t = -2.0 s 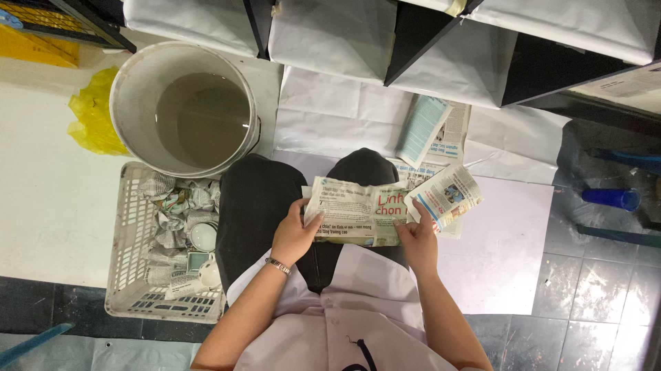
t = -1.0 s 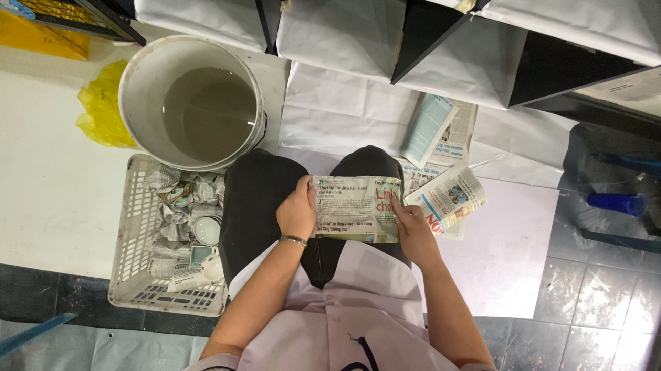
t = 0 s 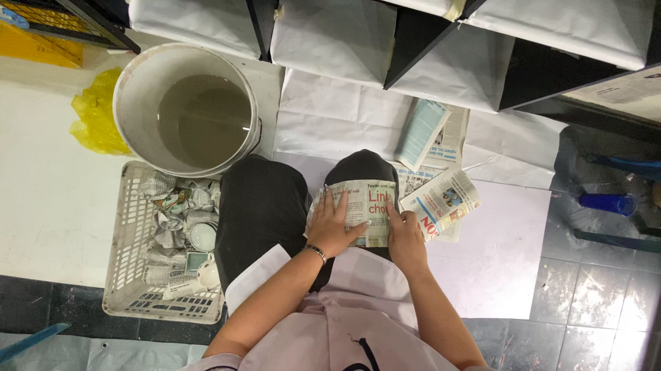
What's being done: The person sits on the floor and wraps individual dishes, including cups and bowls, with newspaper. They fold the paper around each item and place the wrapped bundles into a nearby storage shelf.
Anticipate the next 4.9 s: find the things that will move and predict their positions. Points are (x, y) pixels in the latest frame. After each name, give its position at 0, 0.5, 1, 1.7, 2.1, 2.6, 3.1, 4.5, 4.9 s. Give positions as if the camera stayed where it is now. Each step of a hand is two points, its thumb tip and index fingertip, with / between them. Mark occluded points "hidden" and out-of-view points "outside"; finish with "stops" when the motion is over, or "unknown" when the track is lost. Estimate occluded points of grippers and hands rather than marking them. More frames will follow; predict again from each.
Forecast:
newspaper sheet with red headline: (356, 211) (358, 216) (377, 200) (367, 220) (369, 209) (367, 209) (365, 200) outside outside
left hand: (367, 225)/(344, 187) (363, 219)/(332, 187) (374, 250)/(373, 210) (332, 231)/(350, 225) (342, 220)/(338, 219) (349, 205)/(350, 183) (377, 227)/(378, 190) (319, 226)/(333, 217) (333, 223)/(348, 221)
right hand: (395, 229)/(389, 203) (401, 212)/(402, 208) (407, 224)/(433, 198) (398, 240)/(383, 228) (390, 227)/(387, 229) (386, 219)/(399, 208) (367, 222)/(368, 198) (358, 20)/outside outside

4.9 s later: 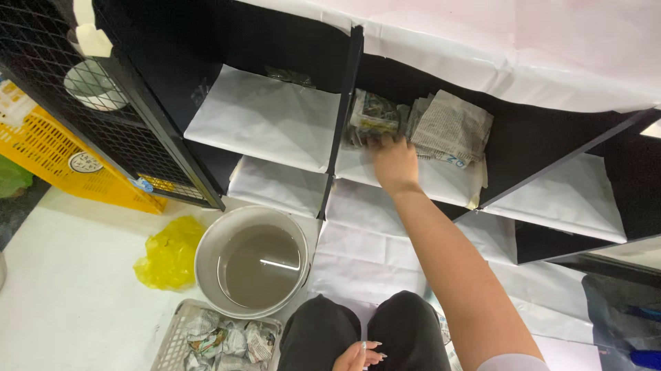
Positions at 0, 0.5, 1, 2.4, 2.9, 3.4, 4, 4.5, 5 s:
newspaper sheet with red headline: (374, 116) (332, 138) (332, 138) (332, 138) (332, 138) (332, 138) (332, 138) (332, 138) hidden
cup wrapped in newspaper: outside outside outside outside outside outside outside (287, 351) (384, 305)
left hand: (364, 342)/(377, 342) (335, 318)/(354, 316) (242, 364)/(245, 362) outside outside outside outside outside/(311, 369) (365, 329)/(366, 320)
right hand: (381, 151)/(374, 139) (350, 205)/(352, 178) outside/(247, 364) outside/(242, 366) outside/(243, 367) outside/(243, 367) outside/(243, 354) (325, 340)/(327, 295) (375, 334)/(383, 297)

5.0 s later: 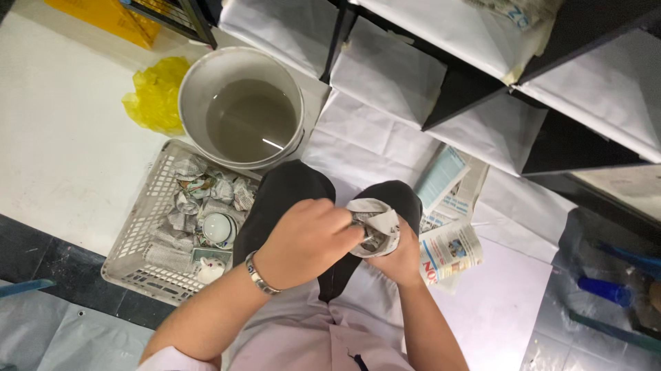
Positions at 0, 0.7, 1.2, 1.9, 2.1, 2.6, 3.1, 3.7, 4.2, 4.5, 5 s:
cup wrapped in newspaper: (374, 229) (372, 223) (363, 230) (358, 230) (358, 229) (357, 229) (363, 226) (376, 231) (374, 218) (323, 285) (331, 287)
crumpled newspaper sheet with blue logo: hidden hidden hidden hidden hidden hidden (333, 221) (329, 208) (299, 202) (296, 197) (350, 213)
left hand: (347, 246)/(350, 237) (357, 222)/(363, 213) (334, 229)/(332, 224) (332, 222)/(334, 220) (331, 220)/(334, 220) (334, 223)/(338, 210) (332, 220)/(334, 220) (303, 193)/(304, 199) (261, 195)/(257, 192) (261, 195)/(250, 180) (325, 200)/(323, 181)
right hand: (358, 248)/(376, 215) (362, 247)/(380, 209) (360, 246)/(373, 212) (364, 245)/(372, 209) (365, 244)/(374, 207) (367, 242)/(373, 209) (367, 240)/(378, 208) (369, 247)/(385, 215) (365, 251)/(381, 214) (349, 304)/(332, 262) (353, 252)/(390, 207)

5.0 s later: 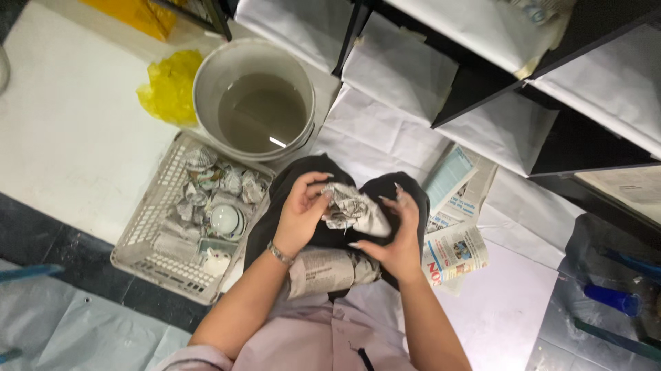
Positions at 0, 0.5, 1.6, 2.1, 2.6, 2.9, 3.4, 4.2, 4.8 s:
crumpled newspaper sheet with blue logo: (353, 209) (348, 193) (376, 199) (410, 193) (388, 207) (389, 201) (393, 212) (390, 219) (397, 214)
left hand: (329, 195)/(327, 176) (360, 214)/(326, 156) (300, 174)/(303, 183) (335, 193)/(333, 191) (368, 193)/(367, 183) (341, 177)/(347, 179) (359, 196)/(362, 161) (353, 181)/(341, 175) (361, 184)/(348, 152)
right hand: (355, 248)/(393, 203) (364, 224)/(375, 193) (470, 184)/(456, 193) (411, 186)/(408, 174) (383, 210)/(375, 198) (415, 198)/(408, 189) (415, 202)/(409, 200) (428, 196)/(423, 191) (437, 198)/(441, 189)

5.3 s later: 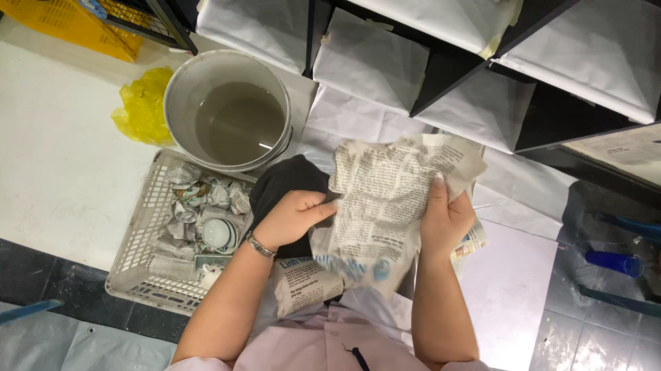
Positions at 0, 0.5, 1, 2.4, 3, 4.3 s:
crumpled newspaper sheet with blue logo: (384, 208) (378, 206) (376, 206) (394, 195) (387, 198) (394, 205)
left hand: (337, 207)/(314, 220) (338, 177)/(324, 187) (343, 183)/(333, 184) (363, 195)/(349, 206) (360, 170)/(350, 176) (404, 233)/(410, 197)
right hand: (439, 179)/(436, 174) (424, 179)/(421, 171) (406, 197)/(410, 185) (419, 212)/(416, 215) (416, 206)/(415, 210) (424, 217)/(424, 225)

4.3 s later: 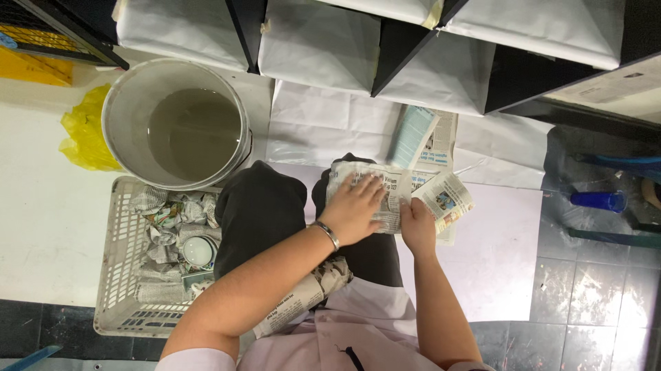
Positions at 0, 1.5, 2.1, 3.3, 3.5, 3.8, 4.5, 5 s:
crumpled newspaper sheet with blue logo: (370, 197) (360, 196) (361, 197) (362, 199) (356, 194) (343, 205) (349, 210) (353, 206)
left hand: (382, 226)/(383, 187) (325, 210)/(311, 204) (344, 223)/(329, 185) (335, 219)/(323, 225) (331, 216)/(322, 202) (348, 249)/(340, 205) (323, 240)/(348, 223) (335, 230)/(330, 221)
right hand: (403, 202)/(405, 210) (394, 203)/(397, 199) (392, 206)/(396, 201) (404, 200)/(408, 187) (370, 242)/(375, 227) (370, 227)/(363, 208) (369, 240)/(363, 227) (379, 219)/(382, 222)

